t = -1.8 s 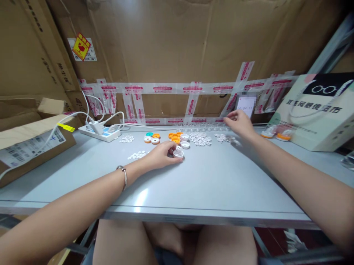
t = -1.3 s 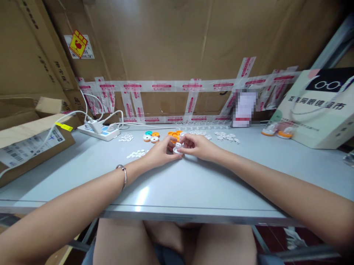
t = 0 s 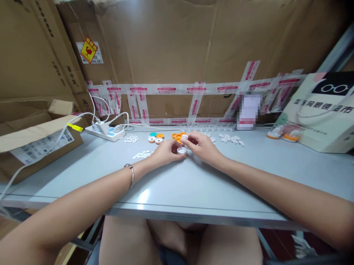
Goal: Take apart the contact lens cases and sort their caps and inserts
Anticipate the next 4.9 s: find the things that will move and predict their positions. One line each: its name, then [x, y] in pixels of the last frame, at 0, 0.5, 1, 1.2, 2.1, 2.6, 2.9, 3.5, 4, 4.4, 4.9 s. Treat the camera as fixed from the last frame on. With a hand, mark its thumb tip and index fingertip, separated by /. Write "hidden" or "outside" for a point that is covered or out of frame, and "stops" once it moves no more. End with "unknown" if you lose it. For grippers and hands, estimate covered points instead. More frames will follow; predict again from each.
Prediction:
white lens holder insert: [184, 138] [190, 131] [197, 122] [195, 125] [193, 136] [190, 137] [189, 133] [181, 128] [182, 129] [186, 130] [192, 128]
left hand: [186, 156]/[183, 149] [190, 154]/[189, 142] [200, 126]/[203, 122] [197, 133]/[197, 129] [190, 137]/[192, 138] [189, 140]/[188, 140] [193, 138]/[188, 134] [185, 133]/[182, 131] [187, 135]/[185, 131] [190, 133]/[191, 129] [190, 130]/[188, 130]
right hand: [183, 138]/[188, 144] [188, 135]/[187, 136] [199, 126]/[194, 135] [197, 129]/[193, 137] [193, 134]/[187, 134] [188, 135]/[187, 138] [190, 135]/[192, 136] [218, 136]/[220, 135] [216, 142]/[218, 138] [198, 130]/[200, 130] [194, 131]/[188, 131]

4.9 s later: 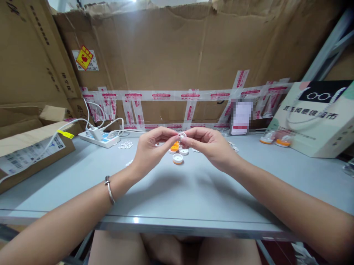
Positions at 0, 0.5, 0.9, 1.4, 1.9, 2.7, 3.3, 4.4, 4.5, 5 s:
white lens holder insert: [182, 136] [182, 137] [181, 145] [180, 148] [180, 149] [179, 142] [178, 136] hidden hidden hidden
left hand: [180, 139]/[179, 138] [179, 142]/[184, 136] [179, 146]/[179, 147] [179, 148]/[177, 151] [177, 151]/[178, 153] [173, 145]/[182, 145] [178, 140]/[178, 132] [181, 163]/[176, 156] [181, 164]/[177, 157] [185, 169]/[182, 158]
right hand: [183, 140]/[179, 139] [181, 142]/[181, 140] [180, 144]/[177, 146] [180, 147]/[177, 151] [179, 147]/[177, 150] [212, 140]/[211, 140] [186, 135]/[182, 136] [214, 138]/[221, 138] [205, 140]/[210, 140] [181, 169]/[182, 160]

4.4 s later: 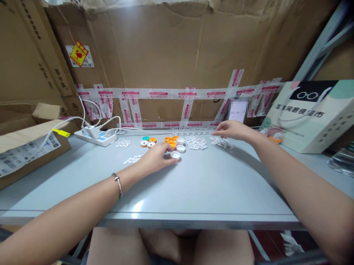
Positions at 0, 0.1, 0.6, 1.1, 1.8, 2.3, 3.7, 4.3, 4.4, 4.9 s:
orange and white contact lens case base: [175, 155] [175, 156] [179, 158] [180, 160] [179, 163] [178, 163] [179, 170] stops
left hand: [178, 160]/[173, 153] [179, 161]/[174, 154] [182, 166]/[179, 155] [182, 168]/[179, 154] [181, 168]/[179, 153] [180, 171]/[179, 159] [175, 169]/[174, 173] [135, 151]/[135, 154] [136, 154]/[137, 156] [166, 158]/[163, 159]
right hand: [210, 136]/[216, 136] [201, 137]/[206, 137] [178, 166]/[179, 157] [182, 165]/[182, 161] [182, 148]/[180, 146] [182, 166]/[185, 156] [184, 175]/[181, 167] stops

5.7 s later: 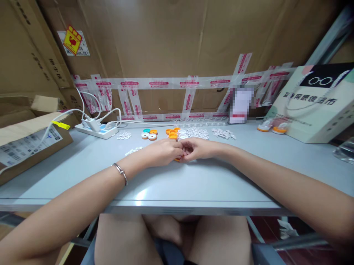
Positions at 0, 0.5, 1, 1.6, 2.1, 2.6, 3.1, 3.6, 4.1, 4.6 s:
orange and white contact lens case base: [178, 159] [178, 157] [176, 153] stops
left hand: [177, 155]/[179, 160] [177, 150]/[178, 152] [135, 147]/[136, 149] [172, 150]/[171, 151] [175, 150]/[170, 152] [174, 150]/[172, 151] [173, 149]/[170, 149] [174, 149]/[172, 150] [172, 148]/[172, 149] [112, 143]/[112, 145]
right hand: [181, 162]/[181, 155] [180, 162]/[180, 155] [178, 160]/[176, 153] [177, 158]/[175, 154] [178, 158]/[177, 154] [179, 156]/[180, 153] [175, 156]/[176, 151] stops

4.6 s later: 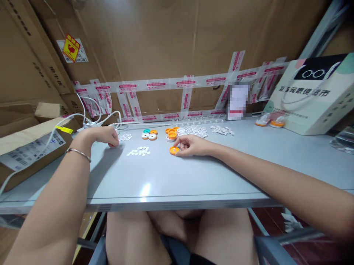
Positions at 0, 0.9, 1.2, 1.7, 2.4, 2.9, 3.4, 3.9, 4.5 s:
orange and white contact lens case base: [174, 151] [175, 152] [176, 152] [144, 128] [145, 134] stops
orange and white contact lens case base: hidden hidden hidden hidden hidden hidden hidden [187, 138] [175, 153]
left hand: [113, 145]/[114, 147] [169, 152]/[169, 144] [178, 156]/[175, 152] [147, 130]/[143, 129] [174, 150]/[180, 145] [174, 153]/[180, 150] [166, 142]/[168, 145] [111, 137]/[112, 137] [116, 140]/[119, 139]
right hand: [175, 156]/[174, 149] [178, 160]/[175, 148] [179, 160]/[176, 147] [179, 160]/[177, 146] [216, 107]/[217, 111] [249, 119]/[257, 114] [250, 126]/[246, 120] [185, 133]/[180, 128] [174, 153]/[169, 145]

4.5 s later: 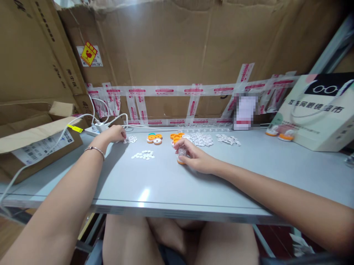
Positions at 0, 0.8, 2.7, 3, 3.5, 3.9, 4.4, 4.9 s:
white lens holder insert: [182, 152] [181, 153] [178, 156] [179, 155] [180, 157] [180, 156] [178, 155] [188, 133]
left hand: [122, 141]/[125, 140] [188, 169]/[177, 160] [184, 167]/[179, 160] [184, 167]/[179, 160] [185, 168]/[179, 160] [185, 168]/[179, 161] [183, 165]/[177, 162] [181, 165]/[177, 161]
right hand: [180, 159]/[176, 150] [173, 161]/[181, 154] unknown

